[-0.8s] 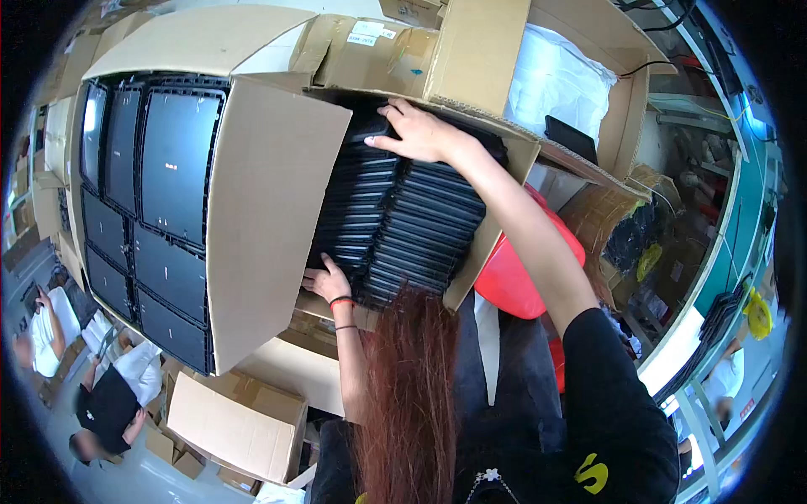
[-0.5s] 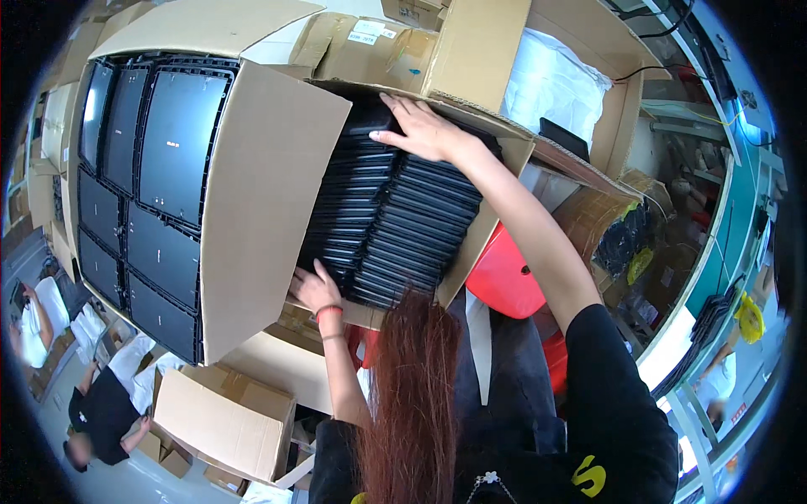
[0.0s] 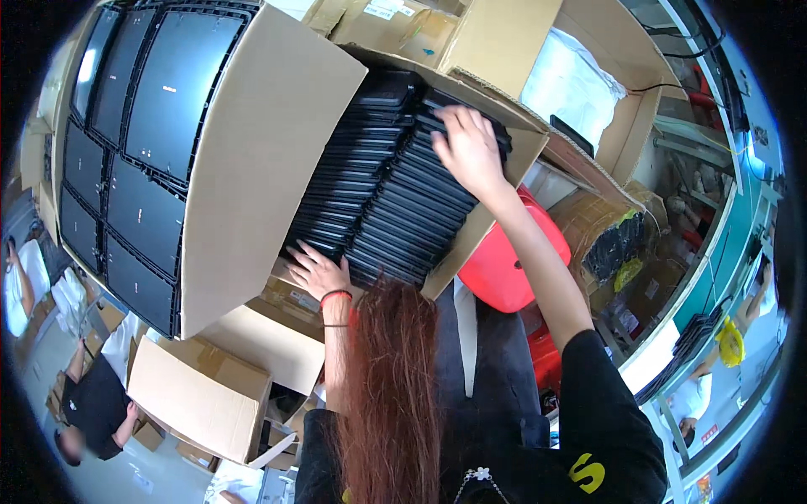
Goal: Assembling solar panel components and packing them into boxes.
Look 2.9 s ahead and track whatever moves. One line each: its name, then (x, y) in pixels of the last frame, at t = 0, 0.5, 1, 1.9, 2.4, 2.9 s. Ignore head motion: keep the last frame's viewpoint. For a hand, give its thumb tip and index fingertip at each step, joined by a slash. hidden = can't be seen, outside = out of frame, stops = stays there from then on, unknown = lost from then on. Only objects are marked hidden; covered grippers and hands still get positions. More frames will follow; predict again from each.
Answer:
stack of black plastic panel housings: (349, 170) (349, 170) (349, 170) (373, 147) (383, 138) (380, 141)
left hand: (344, 259)/(295, 242) (338, 255)/(293, 234) (391, 143)/(371, 109) (336, 100)/(328, 89) (353, 77)/(346, 61) (354, 73)/(345, 56)
right hand: (438, 136)/(444, 116) (404, 136)/(420, 103) (400, 133)/(412, 109) (403, 108)/(398, 77) (403, 117)/(414, 79) (401, 100)/(432, 92)

